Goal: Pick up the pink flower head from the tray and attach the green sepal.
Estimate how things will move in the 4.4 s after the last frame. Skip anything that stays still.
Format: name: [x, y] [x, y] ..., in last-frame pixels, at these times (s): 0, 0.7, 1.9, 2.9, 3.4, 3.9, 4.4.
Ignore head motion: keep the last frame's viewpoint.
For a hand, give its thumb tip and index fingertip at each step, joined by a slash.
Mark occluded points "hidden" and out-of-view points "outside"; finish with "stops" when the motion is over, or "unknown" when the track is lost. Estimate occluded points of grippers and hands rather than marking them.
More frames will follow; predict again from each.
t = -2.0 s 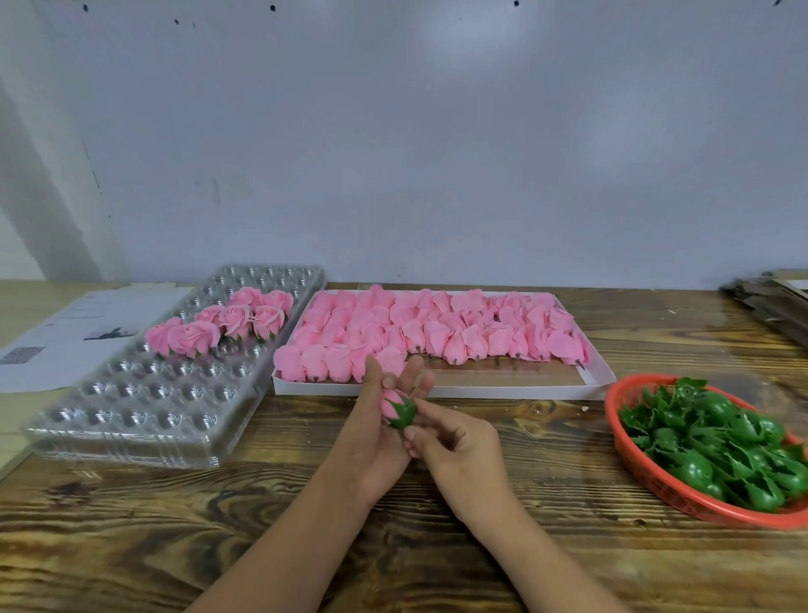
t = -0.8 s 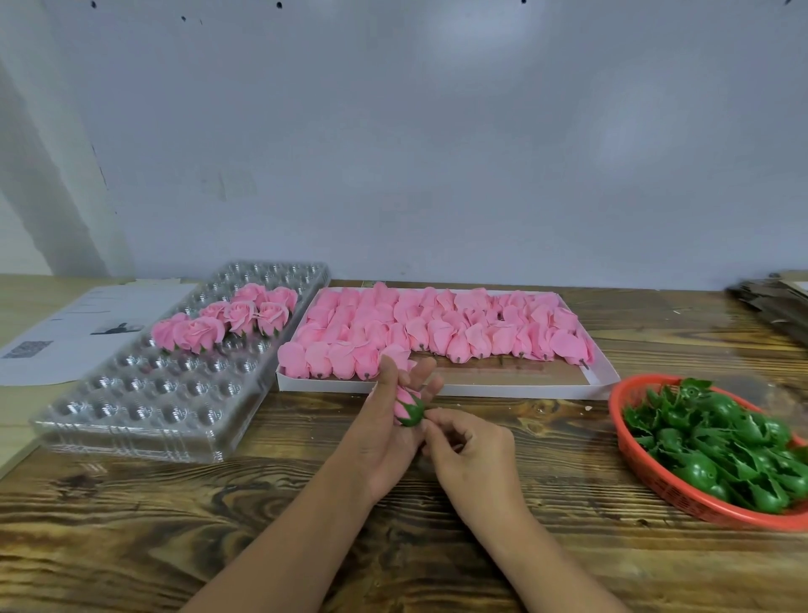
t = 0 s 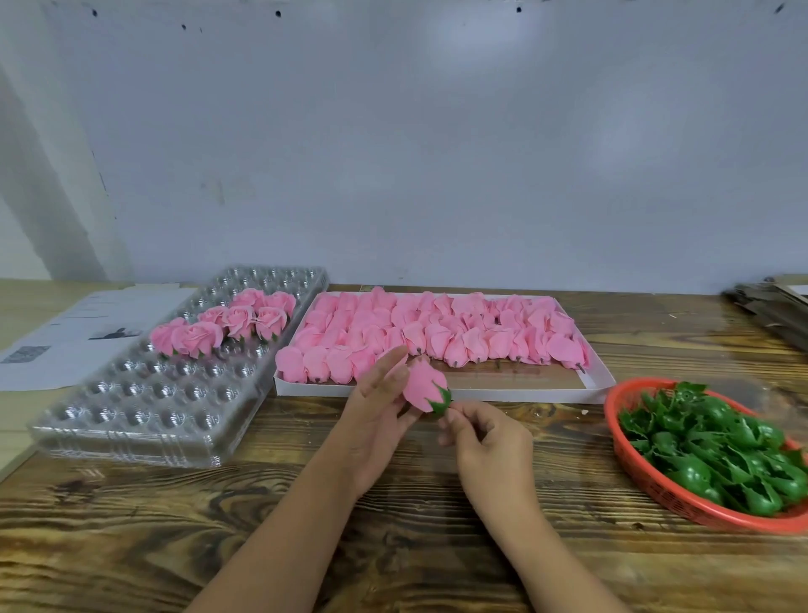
pink rose with green sepal: [427, 387] [429, 389] [410, 399] [412, 403] [418, 405] [411, 399] [423, 400]
left hand: [420, 376]/[418, 352] [428, 393]/[414, 357] [454, 413]/[460, 405] [455, 401]/[460, 399] [462, 412]/[458, 403] [443, 384]/[460, 389] [454, 392]/[450, 368]
right hand: [452, 414]/[438, 425] [444, 420]/[433, 427] [421, 439]/[406, 449] [415, 439]/[406, 448] [419, 436]/[416, 430] [426, 421]/[405, 414] [431, 423]/[414, 406]

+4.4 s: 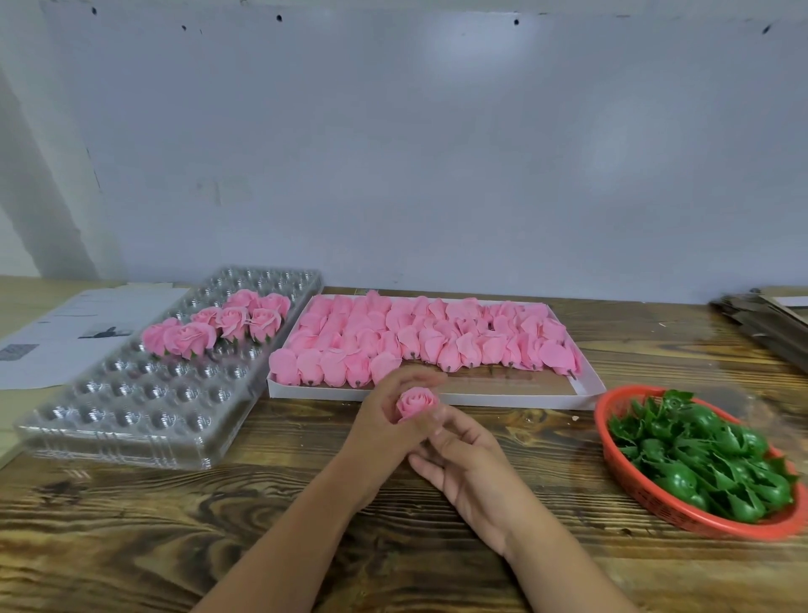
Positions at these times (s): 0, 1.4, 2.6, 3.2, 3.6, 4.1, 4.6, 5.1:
pink rose with green sepal: [417, 404] [414, 416] [427, 413] [414, 419] [436, 399] [372, 353] [207, 325] [216, 336]
left hand: [447, 397]/[444, 372] [453, 412]/[457, 391] [409, 366]/[436, 357] [460, 425]/[456, 391] [453, 418]/[454, 392] [384, 365]/[384, 354] [231, 339]/[210, 324] [233, 351]/[210, 351]
right hand: [423, 427]/[407, 410] [420, 436]/[405, 415] [426, 428]/[413, 407] [417, 436]/[402, 411] [439, 422]/[430, 411] [442, 410]/[422, 405] [442, 413]/[423, 402] [438, 416]/[423, 403]

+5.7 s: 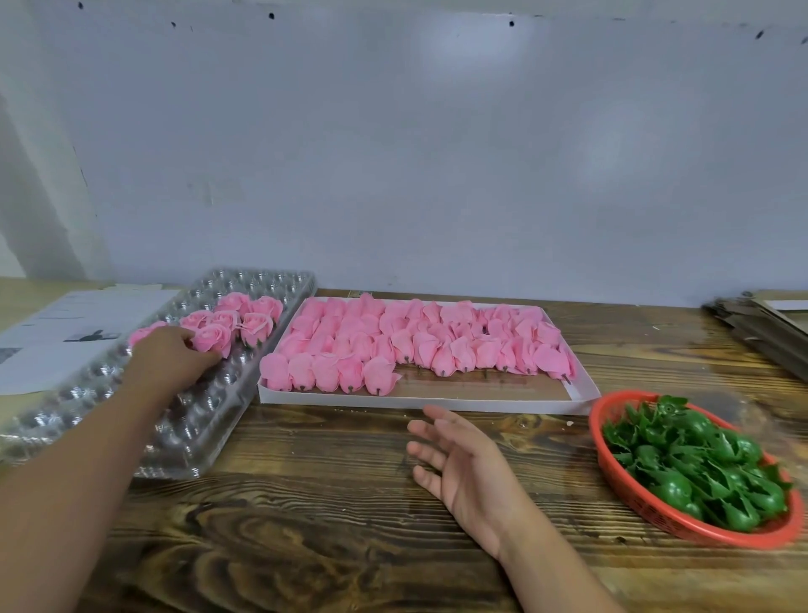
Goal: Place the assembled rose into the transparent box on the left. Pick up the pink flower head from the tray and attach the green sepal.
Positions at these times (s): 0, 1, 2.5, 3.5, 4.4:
left hand: [218, 356]/[197, 371] [222, 357]/[200, 377] [358, 414]/[349, 425] stops
right hand: [427, 426]/[415, 410] [428, 428]/[414, 409] [640, 428]/[636, 427] [648, 386]/[676, 408] [654, 373]/[677, 400]

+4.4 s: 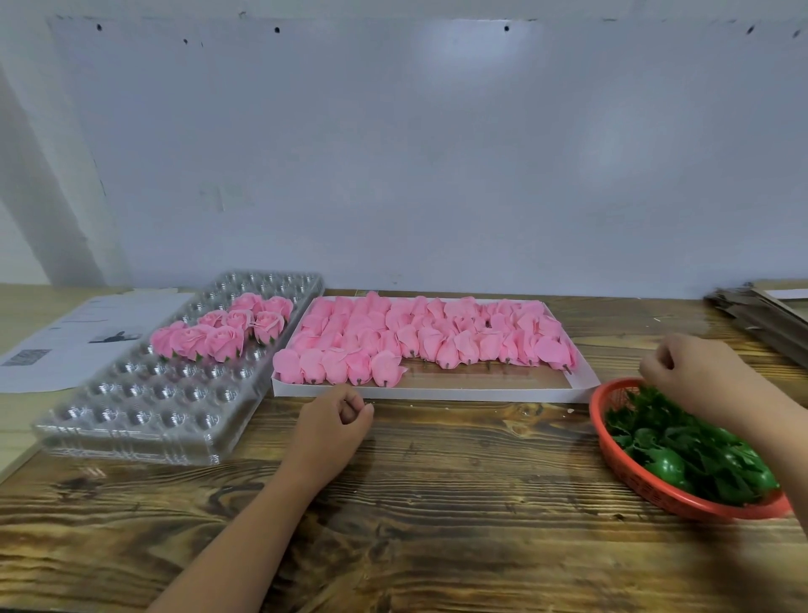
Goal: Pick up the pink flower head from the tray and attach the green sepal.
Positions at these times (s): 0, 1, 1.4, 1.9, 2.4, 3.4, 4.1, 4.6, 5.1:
pink flower head: [386, 369] [386, 369] [386, 369] [381, 364] [381, 362] [405, 385] [402, 387] [406, 401] [397, 393]
left hand: [369, 407]/[362, 418] [369, 406]/[361, 417] [365, 401]/[358, 410] [365, 402]/[359, 410] [365, 402]/[360, 411] [436, 394]/[437, 389] [448, 379]/[452, 381] [447, 393]/[460, 398] [443, 387]/[447, 395]
right hand: [649, 359]/[670, 384] [543, 328]/[542, 343] [386, 364]/[410, 380] [385, 369]/[393, 366] [383, 373]/[391, 368] [402, 407]/[388, 399] [415, 419]/[410, 392] [413, 423]/[403, 430] [407, 427]/[398, 421]

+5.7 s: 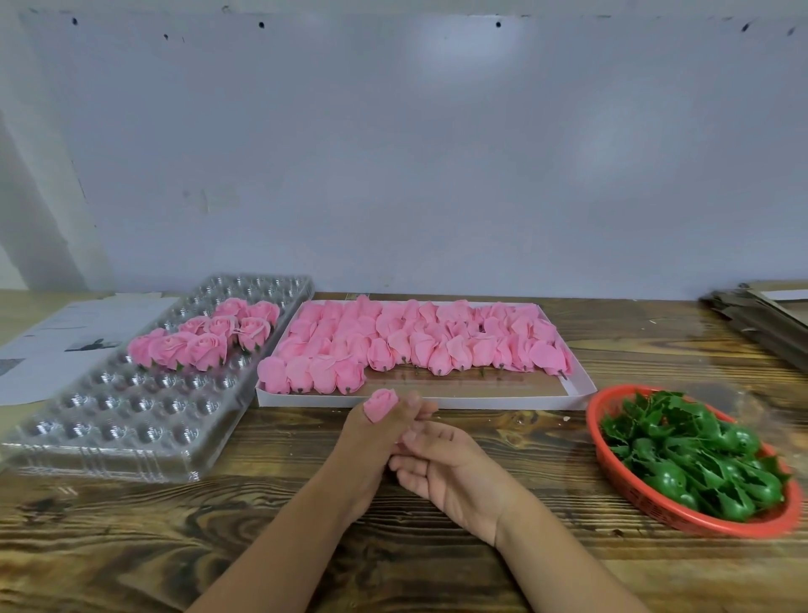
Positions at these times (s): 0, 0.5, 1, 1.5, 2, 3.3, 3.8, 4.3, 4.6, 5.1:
pink flower head: [381, 407] [394, 417] [406, 422] [414, 434] [401, 412] [402, 415] [401, 412] [397, 409] [399, 412] [404, 415]
green plastic sepal: hidden hidden hidden hidden hidden hidden hidden [612, 348] [519, 377] [453, 417]
left hand: [421, 393]/[438, 404] [430, 396]/[446, 403] [435, 439]/[428, 415] [430, 443]/[426, 421] [410, 416]/[412, 400] [411, 416]/[410, 406] [409, 415]/[408, 402] [405, 408]/[408, 397] [407, 410]/[412, 399] [412, 415]/[416, 406]
right hand: [391, 435]/[387, 437] [405, 431]/[384, 456] [417, 423]/[409, 451] [416, 424]/[406, 454] [451, 410]/[440, 452] [619, 400]/[647, 404] [648, 384]/[653, 391] [595, 360]/[584, 344] [499, 371]/[496, 370] [454, 393]/[418, 405]

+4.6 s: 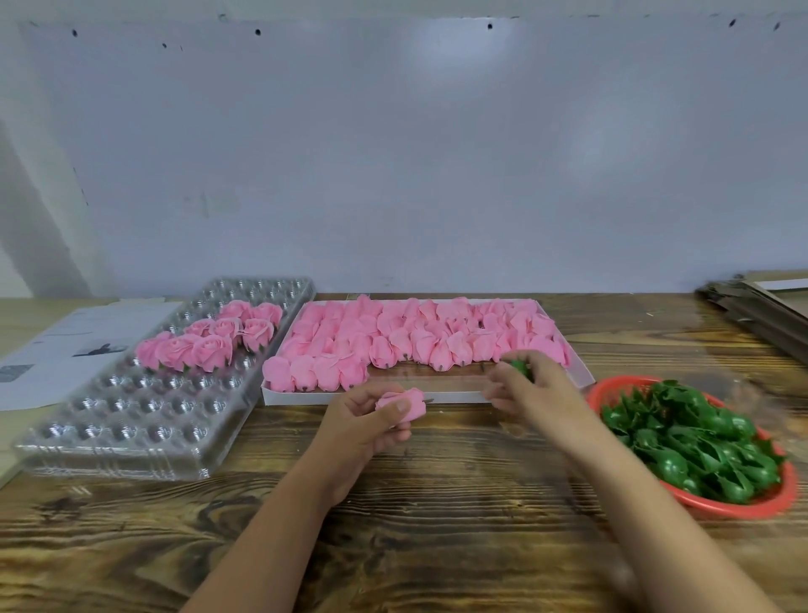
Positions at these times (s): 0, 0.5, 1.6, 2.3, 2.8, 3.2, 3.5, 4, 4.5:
pink flower head: [401, 406] [406, 409] [415, 420] [406, 410] [407, 410] stops
green plastic sepal: [518, 369] [454, 410] [439, 423] [432, 402] [430, 407] [431, 408] [430, 407] [433, 407] [435, 411]
left hand: [409, 403]/[413, 393] [414, 408]/[418, 400] [430, 416]/[431, 405] [417, 408]/[425, 398] [414, 409]/[422, 399] [418, 409]/[426, 401] [414, 406]/[426, 401] [420, 410]/[428, 401] [422, 411]/[427, 396]
right hand: [497, 364]/[495, 364] [454, 387]/[420, 400] [439, 409]/[427, 379] [430, 418]/[429, 397] [437, 418]/[432, 396] [432, 421]/[431, 400] [434, 421]/[432, 397] [435, 424]/[432, 405] [446, 413]/[438, 403]

